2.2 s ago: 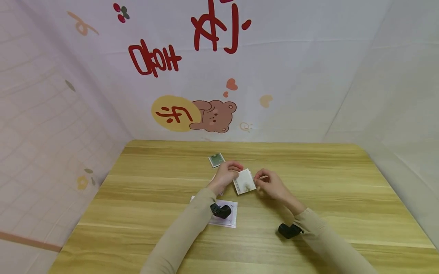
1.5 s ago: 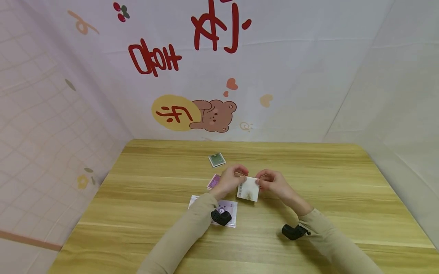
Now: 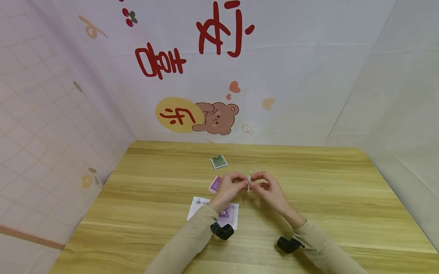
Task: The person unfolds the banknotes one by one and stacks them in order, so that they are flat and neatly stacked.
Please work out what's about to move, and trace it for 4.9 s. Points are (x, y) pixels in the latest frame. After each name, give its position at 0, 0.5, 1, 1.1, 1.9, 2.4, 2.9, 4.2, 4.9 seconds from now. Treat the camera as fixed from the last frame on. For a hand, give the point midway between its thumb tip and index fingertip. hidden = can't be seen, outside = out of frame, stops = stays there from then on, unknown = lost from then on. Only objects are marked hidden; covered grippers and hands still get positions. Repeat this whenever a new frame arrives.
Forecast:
pale green banknote: (249, 182) (249, 184) (246, 184) (245, 184) (237, 184) (230, 187) (220, 198) (213, 209) (212, 213)
left hand: (249, 182) (245, 182) (232, 182) (230, 182) (219, 183) (210, 187) (201, 196) (194, 207) (193, 207)
right hand: (252, 182) (255, 185) (263, 186) (263, 186) (260, 185) (251, 189) (241, 201) (235, 215) (235, 215)

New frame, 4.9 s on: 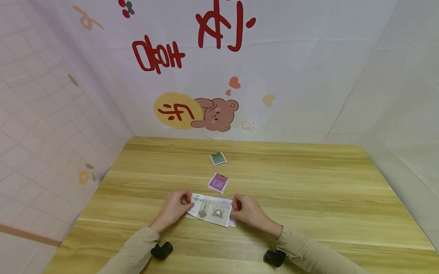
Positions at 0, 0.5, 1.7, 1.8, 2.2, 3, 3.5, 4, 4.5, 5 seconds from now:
magenta banknote: (218, 183) (218, 183) (218, 183) (218, 183) (218, 183) (218, 186) (220, 181) (225, 174) (229, 171) (232, 175)
left hand: (192, 205) (193, 206) (204, 191) (205, 189) (212, 179) (217, 179) (216, 176) (218, 170) (221, 170) (228, 178)
right hand: (234, 213) (233, 213) (232, 183) (230, 183) (226, 184) (226, 185) (230, 183) (235, 180) (239, 176) (241, 177)

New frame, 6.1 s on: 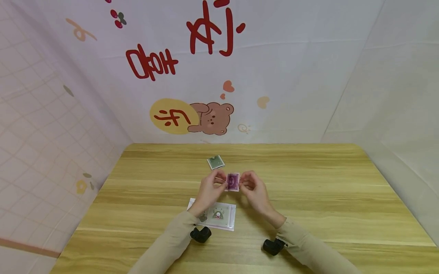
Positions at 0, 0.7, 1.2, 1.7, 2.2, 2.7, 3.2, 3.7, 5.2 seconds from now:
magenta banknote: (233, 182) (232, 187) (228, 193) (221, 199) (211, 207) (209, 212) stops
left hand: (227, 182) (216, 187) (210, 192) (203, 198) (194, 204) (192, 209) (192, 210) (193, 210) (211, 182)
right hand: (241, 184) (249, 188) (248, 195) (240, 201) (230, 208) (229, 212) (226, 213) (225, 214) (226, 174)

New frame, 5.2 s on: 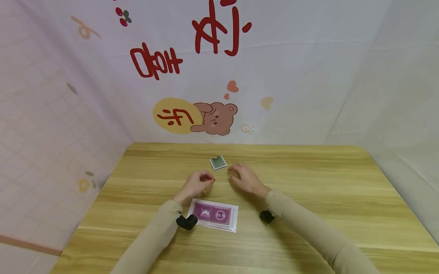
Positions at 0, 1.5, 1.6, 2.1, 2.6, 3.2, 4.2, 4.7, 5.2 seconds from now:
teal banknote: (218, 162) (219, 174) (219, 175) (220, 180) (221, 178) (230, 173) (229, 182) (231, 185) (231, 186)
left hand: (214, 182) (217, 172) (217, 173) (218, 175) (218, 172) (227, 175) (232, 181) stops
right hand: (229, 174) (225, 177) (226, 177) (224, 184) (223, 186) (232, 174) (232, 182) stops

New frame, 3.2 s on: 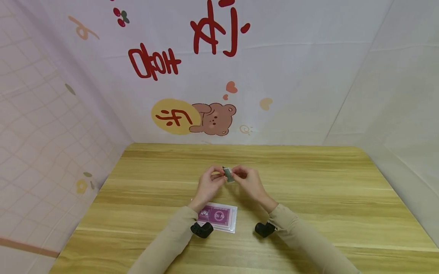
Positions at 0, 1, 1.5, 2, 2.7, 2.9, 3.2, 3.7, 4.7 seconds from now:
teal banknote: (228, 174) (228, 183) (230, 186) (229, 186) (228, 184) (225, 187) (221, 192) (215, 204) (210, 214)
left hand: (225, 176) (230, 182) (230, 183) (229, 184) (211, 181) (209, 183) (205, 189) (200, 199) (195, 210)
right hand: (231, 175) (231, 182) (232, 184) (231, 185) (246, 181) (244, 186) (239, 192) (233, 205) (228, 215)

